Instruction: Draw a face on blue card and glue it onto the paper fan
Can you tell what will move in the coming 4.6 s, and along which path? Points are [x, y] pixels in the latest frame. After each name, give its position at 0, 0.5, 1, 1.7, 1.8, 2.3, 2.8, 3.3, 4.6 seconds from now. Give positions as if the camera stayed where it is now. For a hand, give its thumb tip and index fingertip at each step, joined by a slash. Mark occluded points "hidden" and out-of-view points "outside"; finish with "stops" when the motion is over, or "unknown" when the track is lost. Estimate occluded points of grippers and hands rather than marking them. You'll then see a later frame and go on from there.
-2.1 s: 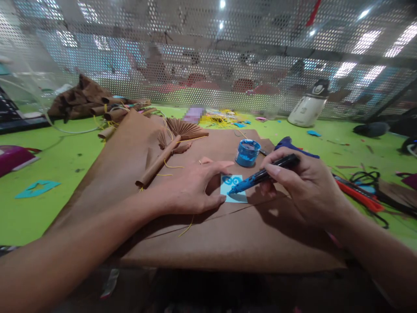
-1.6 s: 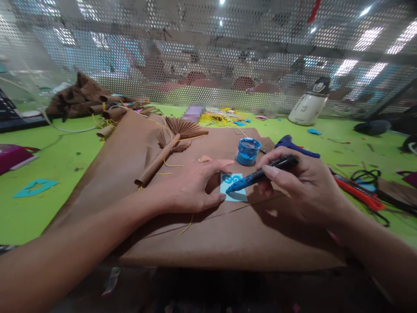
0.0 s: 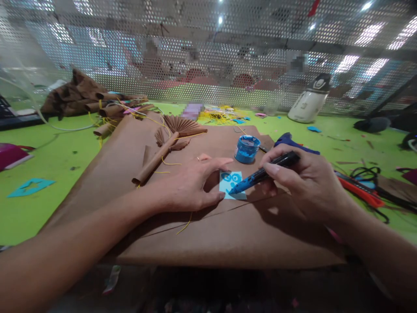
black marker with blue paint-covered tip: [263, 174] [264, 170] [263, 172] [262, 171] [263, 171] [271, 164] [267, 169] [272, 166] [269, 171]
right hand: [263, 167]/[264, 171] [265, 161]/[264, 166] [264, 162]/[265, 168] [262, 160]/[264, 167] [263, 159]/[264, 167] [273, 152]/[276, 159] [267, 160]/[267, 165] [272, 155]/[275, 162] [267, 161]/[269, 167]

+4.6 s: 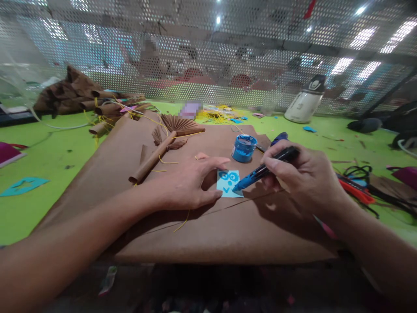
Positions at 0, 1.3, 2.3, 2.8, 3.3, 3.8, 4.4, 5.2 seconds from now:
black marker with blue paint-covered tip: [265, 170] [289, 131] [258, 130] [288, 126] [268, 161] [264, 164] stops
right hand: [263, 159]/[265, 165] [298, 118]/[297, 127] [253, 125]/[261, 134] [299, 112]/[299, 121] [270, 149]/[269, 151] [265, 155]/[265, 156] [262, 156]/[262, 160] [264, 156]/[266, 160]

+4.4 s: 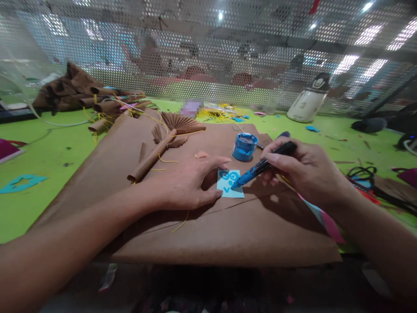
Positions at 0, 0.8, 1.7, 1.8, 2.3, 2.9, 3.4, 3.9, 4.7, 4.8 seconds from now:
right hand: [264, 156]/[264, 160] [265, 155]/[268, 159] [267, 164]/[268, 168] [268, 162]/[268, 164] [266, 161]/[268, 164] [265, 163]/[268, 165] [267, 158]/[270, 161] [267, 159]/[271, 163] [267, 156]/[272, 160] [267, 156]/[271, 160]

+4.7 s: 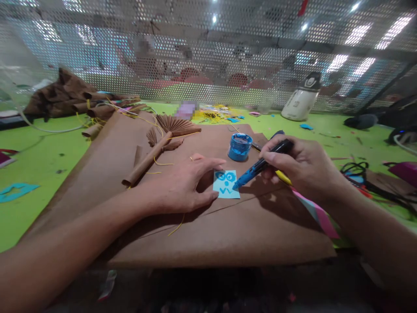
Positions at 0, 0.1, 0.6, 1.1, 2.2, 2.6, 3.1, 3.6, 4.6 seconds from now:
black marker with blue paint-covered tip: [262, 164] [262, 164] [263, 163] [284, 135] [252, 129] [304, 103] [261, 166] [259, 165] [257, 166]
right hand: [261, 156]/[265, 159] [260, 156]/[264, 160] [262, 156]/[266, 160] [297, 122]/[298, 126] [246, 126]/[255, 133] [311, 89]/[317, 100] [262, 151]/[264, 156] [260, 153]/[260, 159] [258, 155]/[260, 160]

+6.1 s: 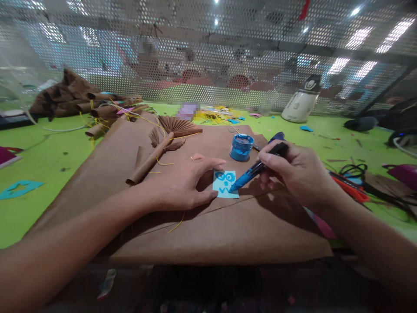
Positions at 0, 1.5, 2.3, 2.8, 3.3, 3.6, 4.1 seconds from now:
black marker with blue paint-covered tip: [259, 168] [259, 167] [285, 109] [253, 129] [264, 127] [301, 111] [260, 166]
right hand: [257, 154]/[263, 163] [259, 154]/[263, 163] [291, 96]/[294, 105] [248, 126]/[254, 133] [263, 118]/[268, 124] [304, 101]/[309, 109] [261, 151]/[266, 158]

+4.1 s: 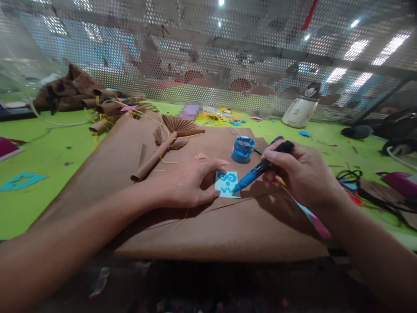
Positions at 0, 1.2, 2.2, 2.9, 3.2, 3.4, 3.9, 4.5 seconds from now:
right hand: [264, 153]/[268, 160] [263, 154]/[266, 160] [268, 150]/[270, 154] [258, 157]/[258, 163] [258, 157]/[259, 163] [259, 156]/[262, 162] [258, 158]/[260, 163] [258, 159]/[259, 164]

